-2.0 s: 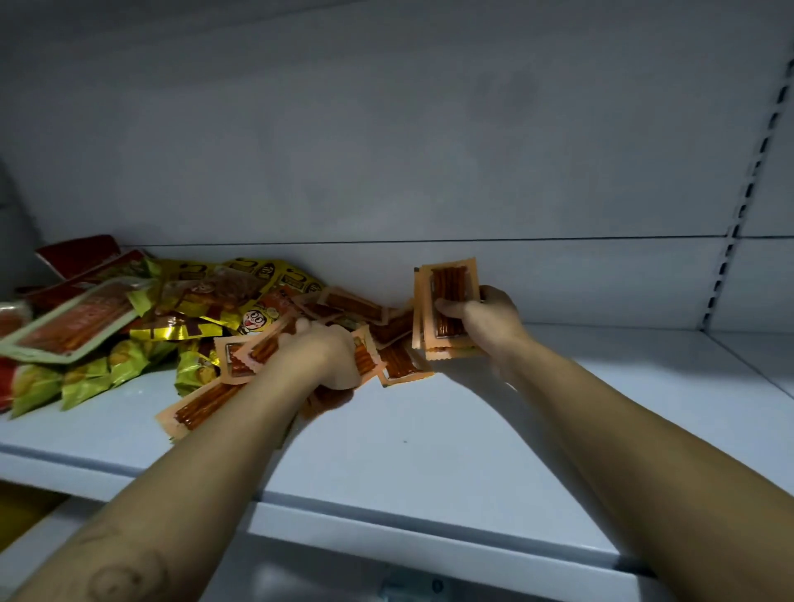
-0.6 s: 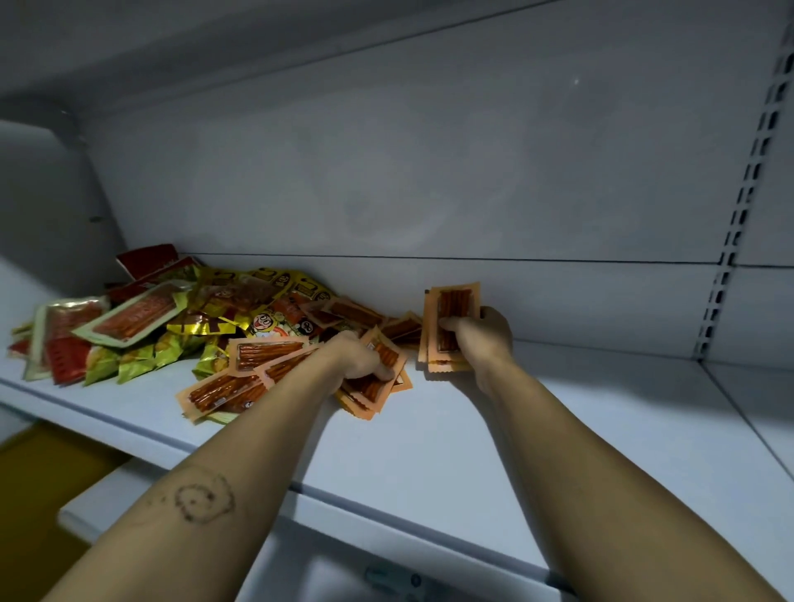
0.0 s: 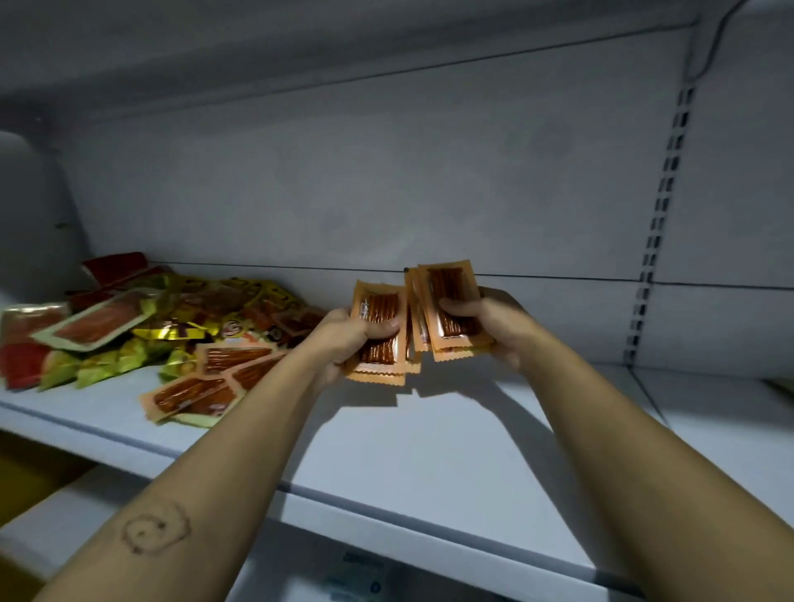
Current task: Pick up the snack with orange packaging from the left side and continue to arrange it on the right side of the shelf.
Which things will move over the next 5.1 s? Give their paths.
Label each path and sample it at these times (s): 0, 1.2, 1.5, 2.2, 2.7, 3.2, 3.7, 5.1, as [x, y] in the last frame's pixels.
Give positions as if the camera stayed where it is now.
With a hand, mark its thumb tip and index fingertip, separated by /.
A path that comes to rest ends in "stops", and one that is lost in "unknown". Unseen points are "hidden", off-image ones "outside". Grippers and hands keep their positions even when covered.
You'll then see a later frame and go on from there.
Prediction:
stack of orange snack packets: [447, 309] [523, 352] [530, 353] [617, 361] outside hidden outside outside
left hand: [402, 331]/[392, 325] [528, 359]/[513, 330] [537, 373]/[526, 334] [629, 365]/[617, 339] outside unknown
right hand: [435, 306]/[434, 309] [519, 357]/[516, 338] [533, 356]/[543, 342] [654, 362]/[664, 360] outside unknown

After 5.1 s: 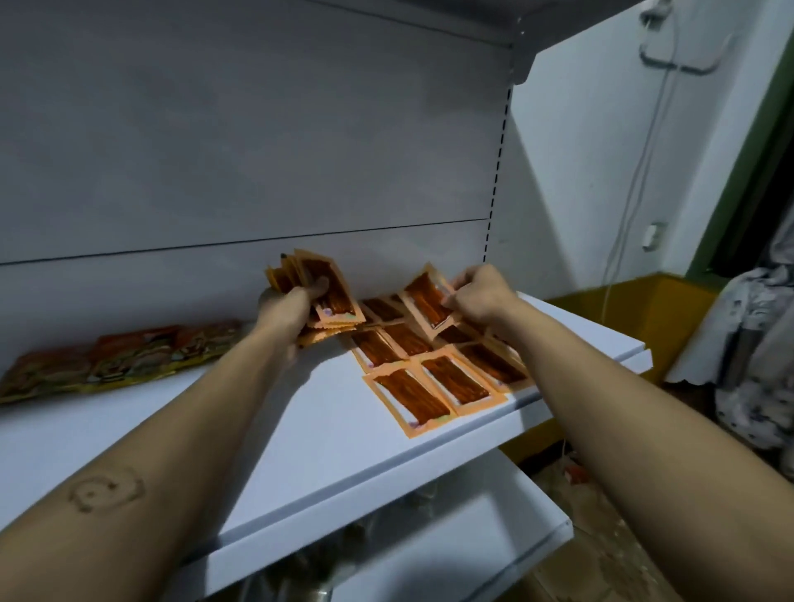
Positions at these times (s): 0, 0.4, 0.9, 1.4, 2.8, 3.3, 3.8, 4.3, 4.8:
stack of orange snack packets: [318, 293] [321, 292] [369, 275] [380, 276] [398, 279] [396, 282] [396, 279] [355, 280] [349, 288]
orange snack packet: [428, 300] [383, 304] [386, 316] [386, 316] hidden hidden hidden hidden hidden
orange snack packet: hidden hidden hidden [416, 262] [441, 293] stops
orange snack packet: hidden hidden hidden hidden hidden hidden [403, 256] [414, 298] [409, 298]
left hand: [328, 283]/[326, 286] [327, 277]/[326, 286] [379, 258]/[371, 274] [389, 272]/[383, 273] [411, 280]/[411, 280] [410, 279]/[407, 279] [417, 254]/[413, 260] [365, 276]/[359, 275] [359, 285]/[357, 285]
right hand: [438, 300]/[443, 294] [391, 298]/[401, 297] [393, 241]/[397, 254] [424, 262]/[426, 256] [441, 286]/[446, 281] [443, 273]/[441, 276] [408, 256]/[407, 239] [422, 292]/[412, 291] [404, 303]/[400, 294]

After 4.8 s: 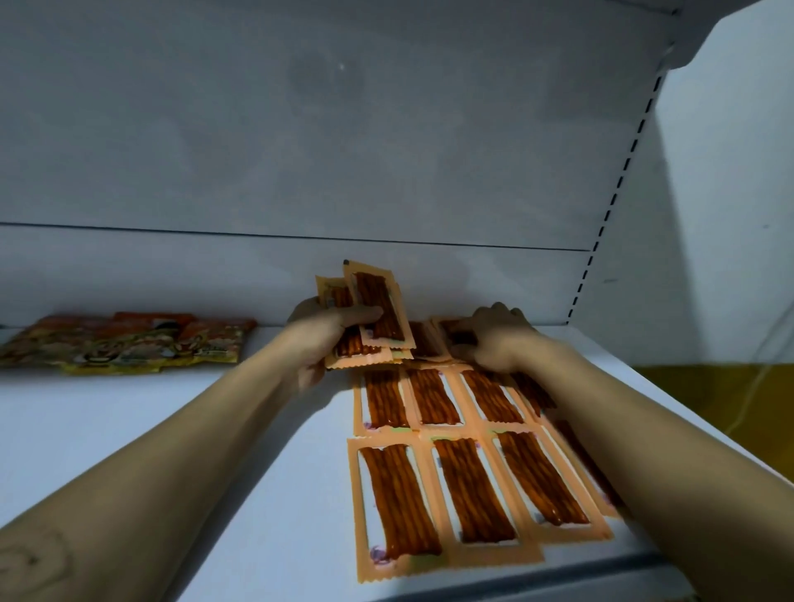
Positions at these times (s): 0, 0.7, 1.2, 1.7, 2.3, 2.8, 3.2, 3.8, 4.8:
stack of orange snack packets: [368, 315] [344, 314] [309, 326] [336, 329] [366, 347] [350, 359] [359, 349] [383, 365] [467, 356]
orange snack packet: hidden [386, 288] [378, 391] [381, 408] stops
orange snack packet: hidden hidden hidden hidden [399, 276] [455, 367] [459, 379] stops
orange snack packet: hidden hidden hidden hidden hidden hidden [390, 341] [483, 393] [520, 399]
left hand: [380, 313]/[382, 312] [365, 294]/[380, 293] [326, 316]/[332, 311] [349, 311]/[354, 311] [383, 304]/[396, 316] [367, 349]/[367, 355] [396, 327]/[395, 338] [401, 350]/[399, 355] [481, 359]/[472, 353]
right hand: [446, 342]/[446, 329] [385, 300]/[396, 279] [373, 384]/[391, 375] [355, 294]/[385, 301] [377, 315]/[395, 310] [438, 374]/[447, 381] [396, 324]/[416, 318] [484, 382]/[509, 381] [556, 367]/[571, 364]

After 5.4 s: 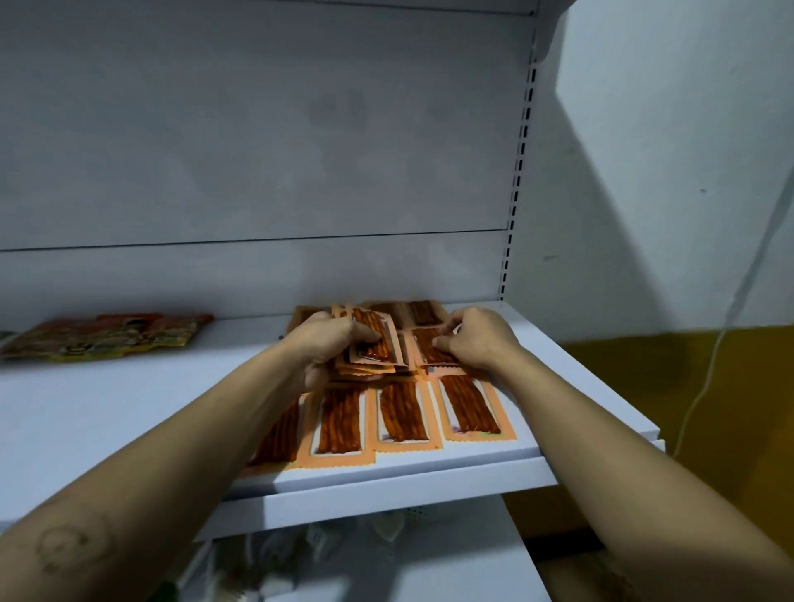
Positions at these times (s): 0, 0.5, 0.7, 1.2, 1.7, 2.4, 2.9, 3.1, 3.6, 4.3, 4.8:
stack of orange snack packets: [370, 340] [383, 345] [390, 355] [388, 367] [366, 374] [376, 385] [298, 370] [282, 382] [257, 433] [250, 434] [250, 434]
orange snack packet: hidden hidden hidden [475, 359] [472, 400] [452, 410] stops
orange snack packet: hidden hidden hidden hidden hidden hidden [409, 394] [409, 406] [397, 408] [378, 411] [378, 411]
orange snack packet: hidden hidden hidden hidden hidden hidden hidden hidden [350, 400] [314, 421] hidden
left hand: [377, 338]/[374, 337] [390, 344]/[390, 338] [401, 355]/[395, 344] [393, 355]/[399, 350] [378, 366]/[371, 358] [389, 379]/[383, 371] [308, 354]/[319, 351] [291, 372]/[299, 366] [277, 411]/[273, 395] [274, 497]/[303, 432] [184, 433]/[204, 390]
right hand: [432, 334]/[439, 332] [442, 414]/[440, 380] [443, 408]/[437, 376] [468, 336]/[474, 307] [456, 382]/[469, 343] [430, 342]/[448, 328] [399, 374]/[401, 342] [393, 376]/[393, 345] [346, 378]/[346, 341] [297, 455]/[341, 413] [192, 406]/[243, 351]

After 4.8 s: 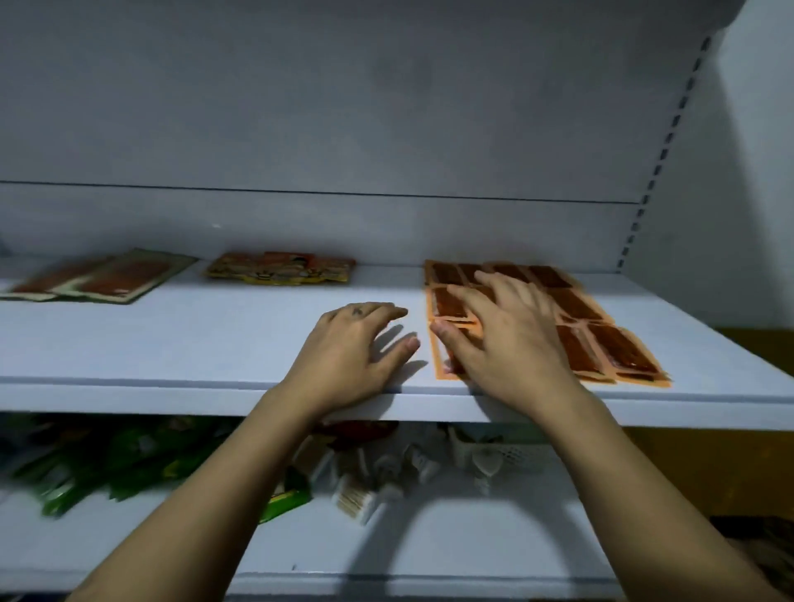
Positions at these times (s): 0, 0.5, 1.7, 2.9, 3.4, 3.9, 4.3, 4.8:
left hand: [417, 339]/[406, 313] outside outside outside outside outside outside outside
right hand: [435, 316]/[448, 283] [53, 332]/[83, 273] outside outside outside outside outside outside

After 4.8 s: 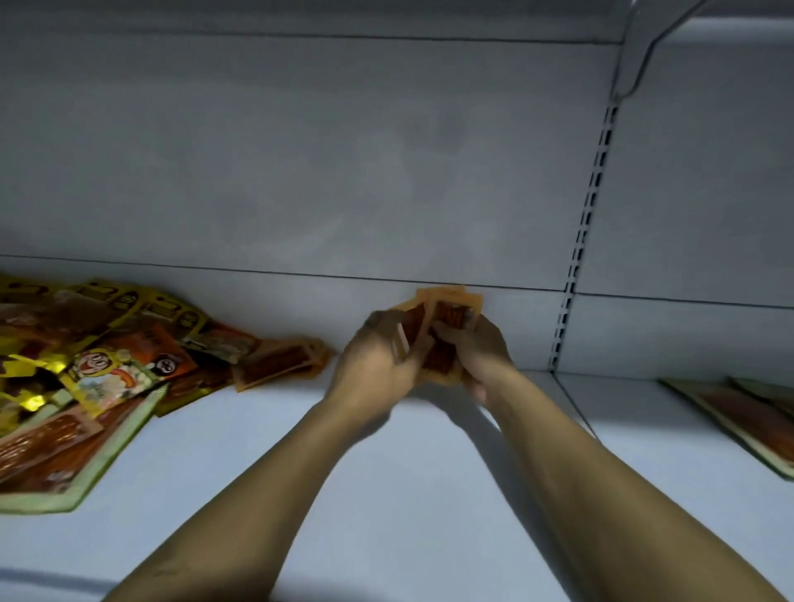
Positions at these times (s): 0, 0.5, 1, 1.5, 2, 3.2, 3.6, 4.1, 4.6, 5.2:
second stack of orange snack packets: [447, 333] [407, 365] [382, 344] [383, 344] [380, 345] [390, 345] [405, 327] [438, 358] [452, 350] [446, 356]
small bunch of orange snack packets: [279, 361] [279, 361] [303, 357] [314, 368] [315, 373] [319, 368] [347, 322] [399, 349] [395, 339] [403, 354]
left hand: [431, 331]/[422, 325] [389, 365]/[393, 331] [309, 370]/[299, 336] [316, 371]/[302, 335] [321, 383]/[304, 351] [332, 386]/[304, 355] [352, 309]/[338, 313] [404, 360]/[393, 338] [396, 348]/[397, 322] [406, 370]/[405, 334]
right hand: [434, 327]/[431, 322] [395, 368]/[397, 347] [366, 339]/[374, 332] [374, 333]/[381, 330] [366, 334]/[372, 330] [377, 332]/[383, 328] [394, 322]/[395, 313] [422, 350]/[423, 343] [443, 343]/[439, 334] [441, 346]/[437, 337]

